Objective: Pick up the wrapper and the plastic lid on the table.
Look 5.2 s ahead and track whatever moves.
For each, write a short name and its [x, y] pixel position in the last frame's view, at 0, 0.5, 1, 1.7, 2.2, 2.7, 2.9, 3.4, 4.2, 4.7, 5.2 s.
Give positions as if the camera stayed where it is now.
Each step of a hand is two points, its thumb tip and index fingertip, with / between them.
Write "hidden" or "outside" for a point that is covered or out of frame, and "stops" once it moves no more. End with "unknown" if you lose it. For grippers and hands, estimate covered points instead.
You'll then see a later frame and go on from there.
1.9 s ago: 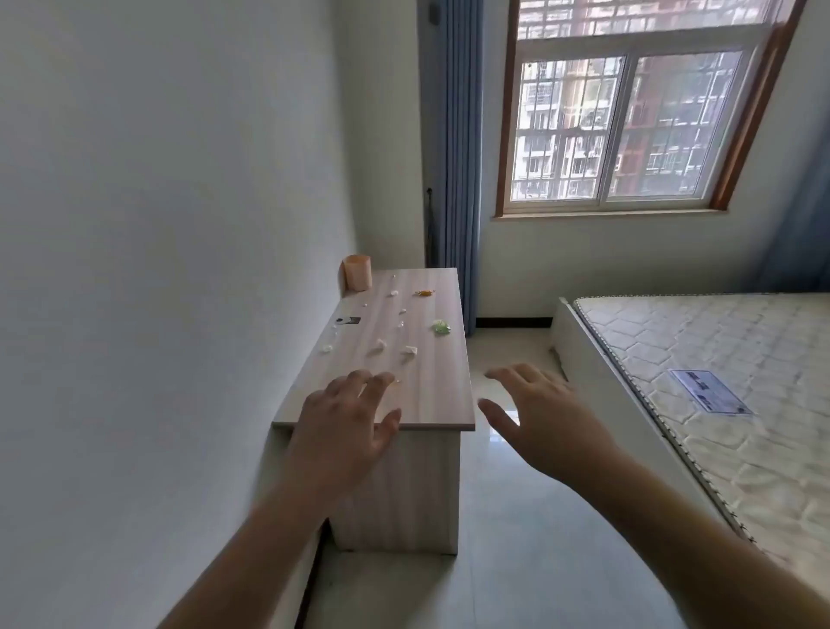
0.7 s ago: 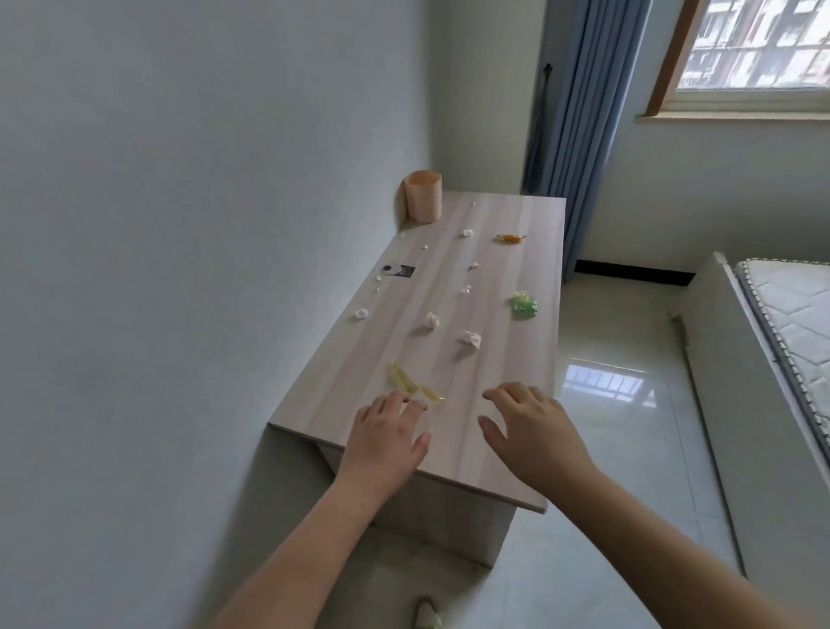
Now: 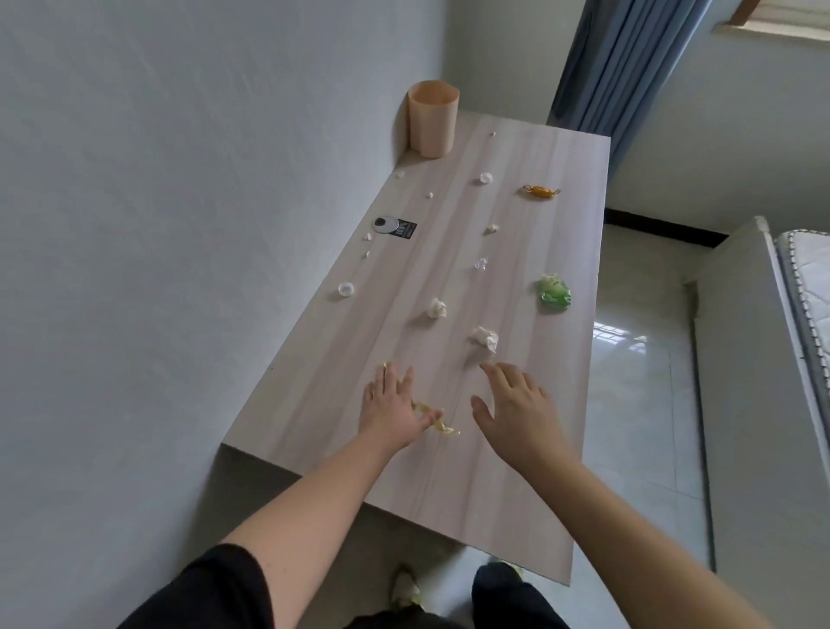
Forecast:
yellowish translucent wrapper: [425, 411] [425, 411] [444, 397] [433, 380] [408, 365] [382, 351] [357, 337] hidden hidden hidden hidden
white plastic lid: [346, 289] [346, 289] [346, 289] [346, 289] [346, 289] [346, 289] [346, 289] [346, 289] [349, 300] [435, 293] [581, 306]
left hand: [440, 407]/[406, 364] [456, 416]/[412, 374] [447, 429]/[445, 400] [415, 385]/[433, 385] [431, 346]/[421, 377] [382, 330]/[389, 348] [365, 322]/[363, 340] [323, 314]/[302, 346] [300, 318]/[291, 355] [370, 296]/[356, 314] [512, 290]/[488, 313]
right hand: [475, 395]/[485, 363] [486, 367]/[488, 338] [487, 353]/[482, 326] [500, 353]/[479, 335] [488, 315]/[493, 328] [462, 300]/[455, 300] [441, 294]/[441, 291] [423, 313]/[432, 318] [348, 301]/[352, 294] [426, 293]/[428, 293] [569, 302]/[577, 305]

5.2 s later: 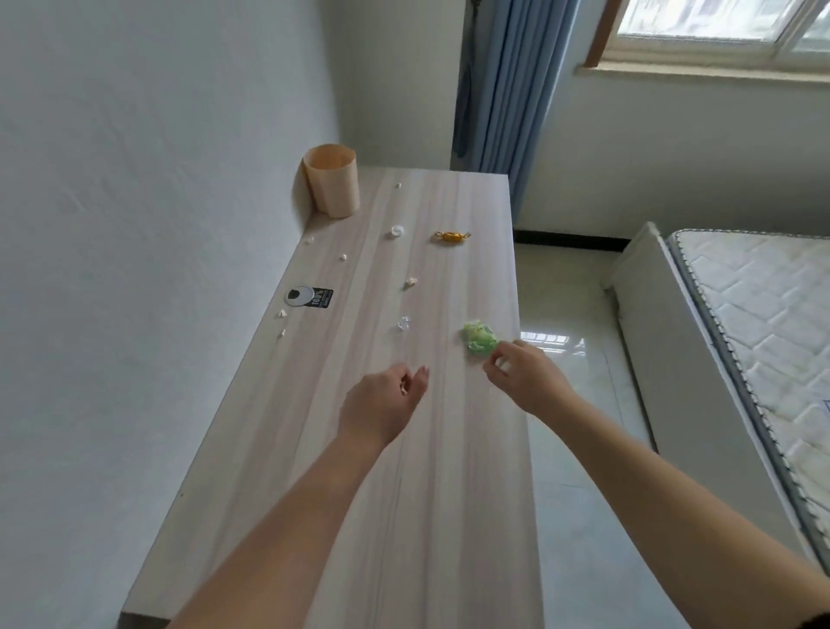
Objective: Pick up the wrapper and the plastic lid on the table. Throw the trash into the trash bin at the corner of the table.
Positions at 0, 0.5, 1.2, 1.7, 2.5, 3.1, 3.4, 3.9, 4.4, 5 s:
white plastic lid: [499, 364] [705, 407] [686, 348] [608, 291] [551, 252] [494, 231] [467, 210] hidden hidden hidden
green wrapper: [480, 338] [480, 338] [480, 338] [480, 338] [480, 338] [468, 337] [435, 296] [388, 180] [350, 144] [323, 159]
left hand: [423, 369]/[404, 395] [619, 399]/[600, 406] [615, 355]/[599, 353] [552, 316]/[532, 312] [511, 320]/[484, 313] [476, 337]/[462, 337] [441, 288]/[430, 293] [395, 164]/[391, 174] [361, 126]/[359, 133] [330, 145]/[323, 137]
right hand: [487, 364]/[495, 364] [699, 406]/[698, 403] [679, 343]/[680, 345] [600, 289]/[603, 291] [546, 254]/[545, 256] [488, 233]/[490, 235] [462, 213]/[463, 214] [415, 145]/[421, 154] [366, 127]/[359, 132] [336, 139]/[323, 138]

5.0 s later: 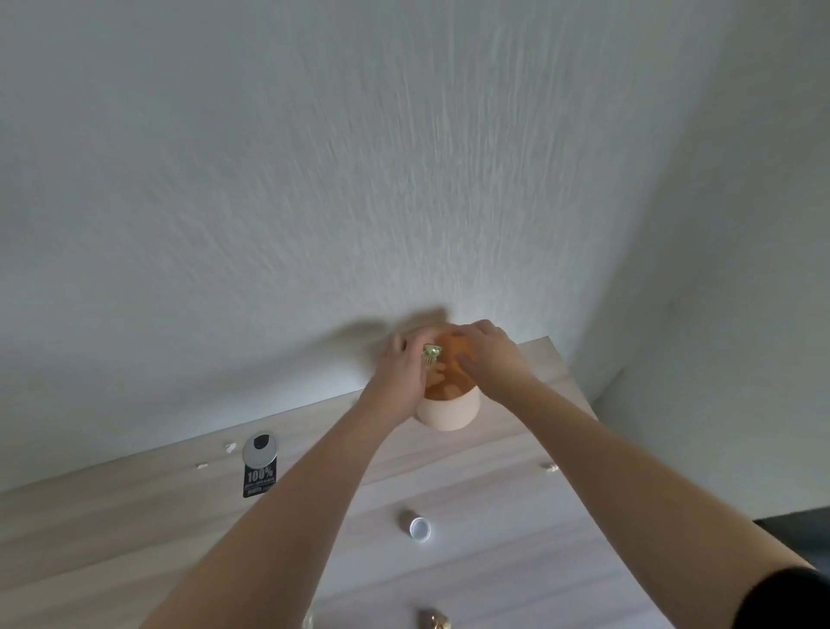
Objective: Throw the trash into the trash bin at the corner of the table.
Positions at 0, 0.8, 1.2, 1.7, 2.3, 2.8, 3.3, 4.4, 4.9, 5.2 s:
green wrapper: [432, 353] [445, 376] stops
gold candy wrapper: [440, 621] [440, 621] [440, 621] [440, 621] outside [459, 614] [439, 568] [461, 578] [447, 534] [439, 511]
left hand: [420, 360]/[433, 338] [445, 378]/[444, 360] [379, 492]/[387, 469] outside/[305, 601] outside [240, 621]/[255, 618] [293, 565]/[310, 555] [322, 525]/[330, 532] [328, 500]/[331, 498] [342, 483]/[333, 466]
right hand: [461, 351]/[456, 330] [554, 463]/[553, 456] [527, 485]/[530, 489] [460, 600]/[442, 592] outside outside [432, 551]/[432, 564] [444, 578]/[450, 594] [421, 519]/[417, 530] [399, 518]/[431, 517]

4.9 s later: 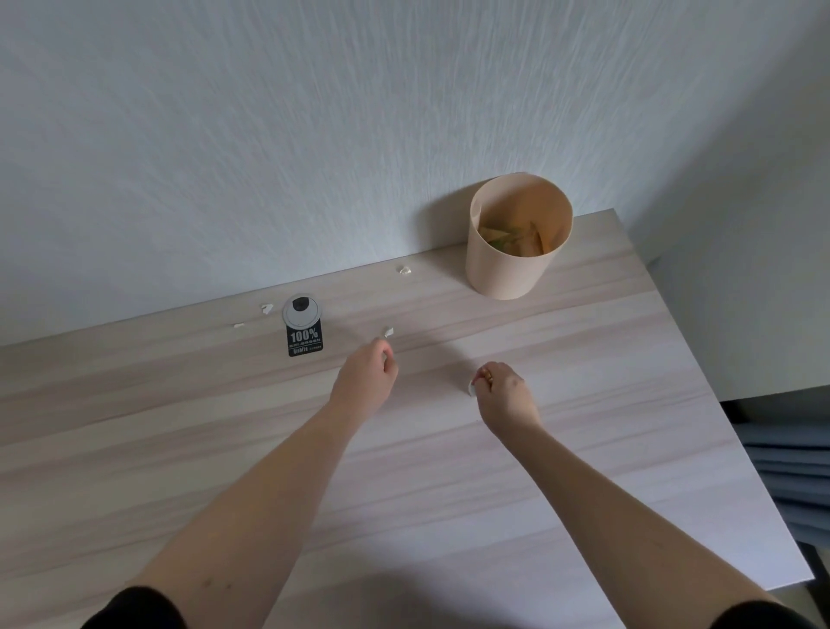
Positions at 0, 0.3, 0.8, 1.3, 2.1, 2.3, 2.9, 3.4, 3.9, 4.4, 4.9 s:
gold candy wrapper: [502, 394] [493, 374] [515, 301] [546, 200] hidden hidden hidden hidden hidden hidden hidden
white plastic lid: [475, 385] [475, 385] [482, 374] [531, 196] hidden hidden hidden hidden hidden hidden hidden
clear plastic piece: hidden hidden hidden hidden hidden hidden [281, 481] [281, 481] [281, 481] [325, 424] hidden
left hand: [386, 359]/[388, 357] [396, 345]/[385, 329] [387, 337]/[387, 341] [392, 342]/[386, 349] [527, 212]/[528, 214] [521, 219]/[530, 212] [334, 292]/[345, 280] [214, 359]/[217, 329] [238, 349]/[239, 333] [235, 335]/[234, 337] [266, 307]/[264, 304]
right hand: [484, 379]/[479, 388] [461, 377]/[488, 379] [480, 377]/[488, 378] [520, 196]/[531, 206] [582, 211]/[564, 198] [596, 223]/[581, 211] [450, 257]/[441, 248] [321, 356]/[322, 346] [257, 490]/[274, 452] [306, 420]/[313, 419] [403, 275]/[416, 267]

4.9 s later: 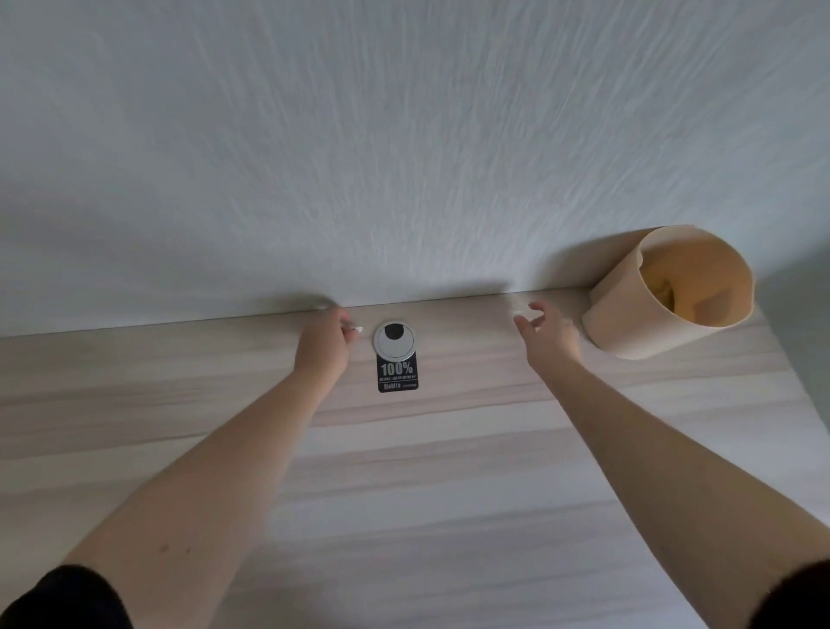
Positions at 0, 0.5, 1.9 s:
left hand: [353, 329]/[351, 325] [361, 330]/[359, 334] [712, 271]/[702, 278]
right hand: [519, 316]/[528, 307] [509, 321]/[515, 320] [795, 300]/[775, 286]

